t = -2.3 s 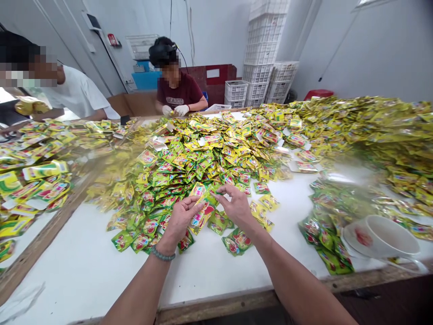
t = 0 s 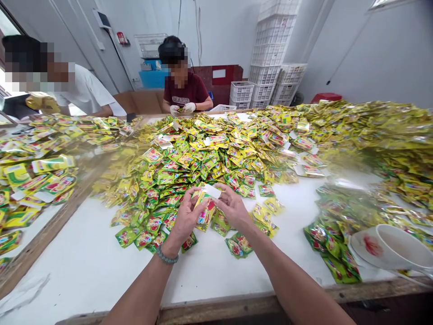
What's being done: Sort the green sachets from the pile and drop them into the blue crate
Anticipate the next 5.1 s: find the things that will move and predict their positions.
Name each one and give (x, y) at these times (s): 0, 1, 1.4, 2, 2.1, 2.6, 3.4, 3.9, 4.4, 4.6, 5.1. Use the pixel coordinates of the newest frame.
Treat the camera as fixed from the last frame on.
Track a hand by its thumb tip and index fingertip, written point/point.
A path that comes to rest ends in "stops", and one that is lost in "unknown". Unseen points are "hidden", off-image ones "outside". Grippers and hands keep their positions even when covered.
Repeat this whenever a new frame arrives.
yellow-green carton with white flap: (205, 207) (201, 209) (195, 274) stops
yellow-green carton with white flap: hidden hidden (204, 202) (204, 202) (204, 202) (219, 212) (228, 221) (217, 215) (213, 217) (210, 216) (208, 218)
small green sachet: hidden hidden hidden (229, 203) (231, 200) (242, 189) (227, 202) hidden hidden hidden hidden
small yellow sachet: hidden hidden hidden hidden hidden hidden hidden (250, 210) (250, 210) (243, 206) (229, 201)
left hand: (208, 200)/(202, 191) (202, 195)/(195, 193) (214, 217)/(211, 220) (196, 198)/(192, 191) (190, 199)/(195, 185) (201, 224)/(208, 201) (220, 214)/(218, 207) (213, 206)/(210, 196) (212, 208)/(208, 197) stops
right hand: (212, 200)/(210, 190) (209, 202)/(203, 200) (222, 199)/(227, 208) (229, 206)/(229, 206) (230, 202)/(229, 201) (241, 192)/(239, 189) (224, 210)/(226, 203) (265, 207)/(267, 198) (253, 201)/(261, 196) (241, 208)/(250, 203) (224, 198)/(228, 199)

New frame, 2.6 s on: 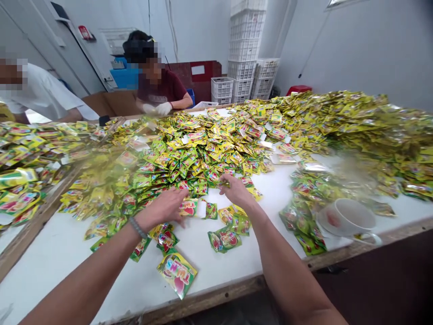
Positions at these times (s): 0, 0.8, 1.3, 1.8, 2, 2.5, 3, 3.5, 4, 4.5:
yellow-green carton with white flap: (190, 209) (193, 216) (180, 211) (177, 214) (175, 213) (173, 215) (183, 215) (172, 212) (165, 203) (164, 209)
small green sachet: (221, 183) (206, 197) hidden hidden hidden hidden hidden hidden hidden hidden
small yellow sachet: hidden hidden (224, 202) (224, 202) (217, 200) (195, 196) (194, 200) hidden hidden hidden
left hand: (183, 223)/(188, 200) (198, 210)/(197, 204) (189, 203)/(189, 194) (189, 205)/(187, 196) (188, 205)/(186, 196) (189, 206)/(188, 197) (197, 210)/(195, 201) (191, 205)/(190, 197) (179, 196)/(174, 187) (185, 202)/(181, 192)
right hand: (219, 186)/(217, 184) (203, 206)/(206, 198) (244, 198)/(246, 189) (233, 193)/(240, 188) (222, 202)/(230, 196) (202, 195)/(206, 195) (200, 204)/(205, 205) (193, 198)/(192, 197) (187, 198)/(190, 190) (187, 200)/(185, 191)

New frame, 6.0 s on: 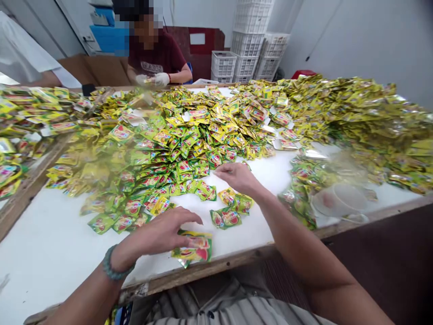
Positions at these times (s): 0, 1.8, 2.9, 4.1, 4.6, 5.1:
yellow-green carton with white flap: (194, 252) outside hidden hidden hidden hidden
yellow-green carton with white flap: (193, 243) outside hidden hidden hidden hidden
small yellow sachet: hidden (196, 197) (213, 180) (204, 184) (213, 175) (222, 167)
left hand: (195, 245)/(201, 230) outside (203, 192)/(196, 188) (198, 181)/(193, 177) (207, 117)/(199, 100) (201, 134)/(201, 124)
right hand: (216, 174)/(216, 177) (198, 203)/(193, 196) (211, 177)/(215, 174) (199, 189)/(205, 192) (200, 189)/(203, 187) (215, 169)/(215, 168)

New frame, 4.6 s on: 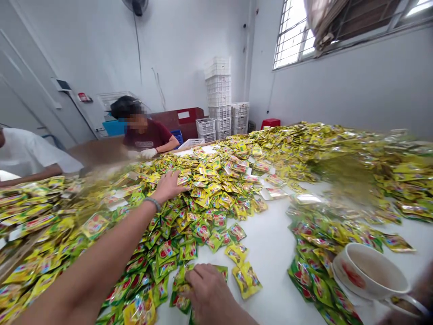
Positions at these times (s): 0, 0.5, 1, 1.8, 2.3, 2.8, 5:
yellow-green carton with white flap: hidden (181, 199) (178, 228) (171, 321) outside (176, 321) (171, 320)
small yellow sachet: (195, 269) (204, 255) (202, 266) (202, 270) (196, 273) (190, 277) hidden
left hand: (188, 187)/(179, 171) (181, 208)/(182, 195) unknown
right hand: (182, 291)/(187, 287) (194, 264)/(197, 257) (188, 277)/(184, 269) (189, 283)/(197, 278) unknown

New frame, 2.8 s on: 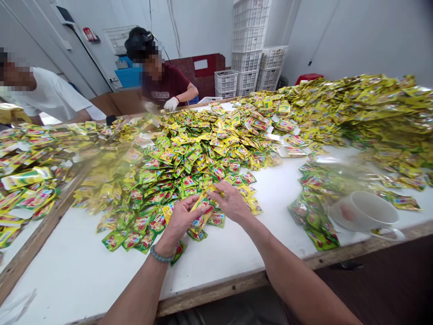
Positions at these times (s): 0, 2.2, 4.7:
left hand: (210, 208)/(207, 200) (198, 198)/(192, 193) (118, 271)/(102, 266)

